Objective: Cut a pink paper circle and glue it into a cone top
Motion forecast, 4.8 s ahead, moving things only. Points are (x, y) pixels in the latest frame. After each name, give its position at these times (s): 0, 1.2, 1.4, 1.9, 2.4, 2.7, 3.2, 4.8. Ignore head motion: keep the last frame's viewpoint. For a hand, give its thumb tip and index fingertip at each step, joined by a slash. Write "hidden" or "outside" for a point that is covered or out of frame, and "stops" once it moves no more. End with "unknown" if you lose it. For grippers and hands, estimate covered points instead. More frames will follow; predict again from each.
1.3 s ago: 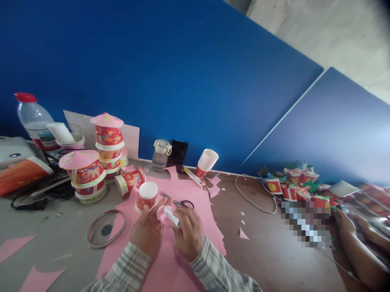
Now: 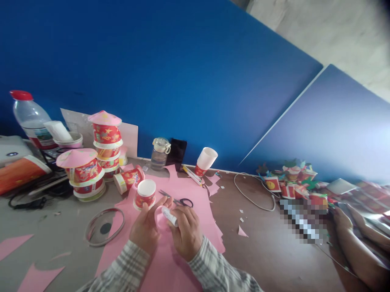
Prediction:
pink paper cone: (161, 218) (163, 217) (166, 218) (165, 214) (165, 213) (166, 214) (168, 216) (170, 221)
white glue stick: (169, 216) (170, 213) (172, 211) (190, 191) (197, 190) (192, 188) (194, 185) (188, 174)
left hand: (145, 203)/(163, 197) (155, 205)/(168, 199) (162, 208)/(166, 202) (156, 205)/(164, 204) (153, 205)/(168, 203) (153, 204)/(168, 202) (154, 204)/(170, 204) (159, 210)/(170, 202)
right hand: (169, 220)/(168, 213) (175, 221)/(167, 215) (176, 216)/(169, 210) (193, 196)/(193, 193) (196, 193)/(194, 190) (192, 190)/(192, 187) (191, 191)/(192, 191) (179, 211)/(180, 222)

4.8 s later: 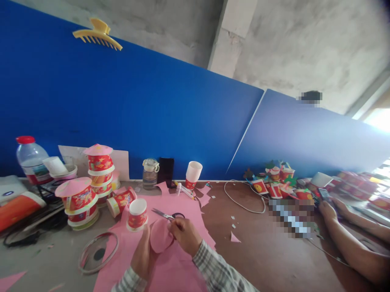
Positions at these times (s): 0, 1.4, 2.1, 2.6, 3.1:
pink paper cone: (161, 235) (140, 211) (147, 216) (149, 217) (148, 220)
short red paper cup with rimmed base: (137, 214) hidden (145, 229) hidden hidden
left hand: (149, 224)/(161, 217) (143, 222)/(144, 210) (152, 228)/(151, 218) stops
right hand: (169, 224)/(171, 235) (143, 220)/(139, 217) (141, 219)/(140, 208) (142, 222)/(144, 205) (142, 225)/(138, 215)

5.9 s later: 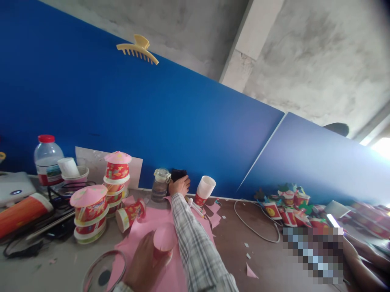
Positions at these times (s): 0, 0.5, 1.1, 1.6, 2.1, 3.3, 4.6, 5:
pink paper cone: hidden hidden (164, 233) hidden hidden (165, 219) (168, 216) (163, 215)
short red paper cup with rimmed base: hidden hidden (163, 248) (163, 247) (163, 246) (164, 243) (152, 233) (144, 229)
right hand: (175, 178)/(180, 175) (170, 182)/(189, 174) (161, 192)/(163, 190) (159, 196)/(160, 193) unknown

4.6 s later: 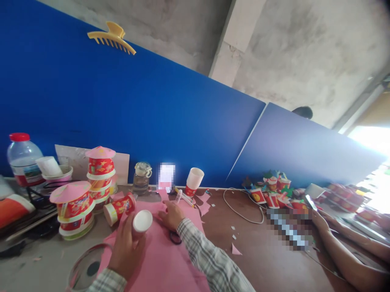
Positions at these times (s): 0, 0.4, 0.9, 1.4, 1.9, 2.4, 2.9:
pink paper cone: (157, 208) (152, 207) (158, 225) (154, 236) (150, 247) (152, 248) (153, 251)
white glue stick: (179, 196) (179, 196) (179, 196) (179, 196) (179, 192) (165, 250) (158, 251)
short red paper cup with rimmed base: (141, 225) (131, 222) stops
left hand: (145, 233)/(135, 212) (140, 235)/(124, 213) (148, 237)/(146, 222) unknown
right hand: (159, 213)/(162, 202) (161, 211)/(155, 205) (166, 221)/(162, 224) (179, 206)/(179, 201) (178, 192)/(180, 189) (166, 254)/(164, 245) (155, 256)/(154, 249)

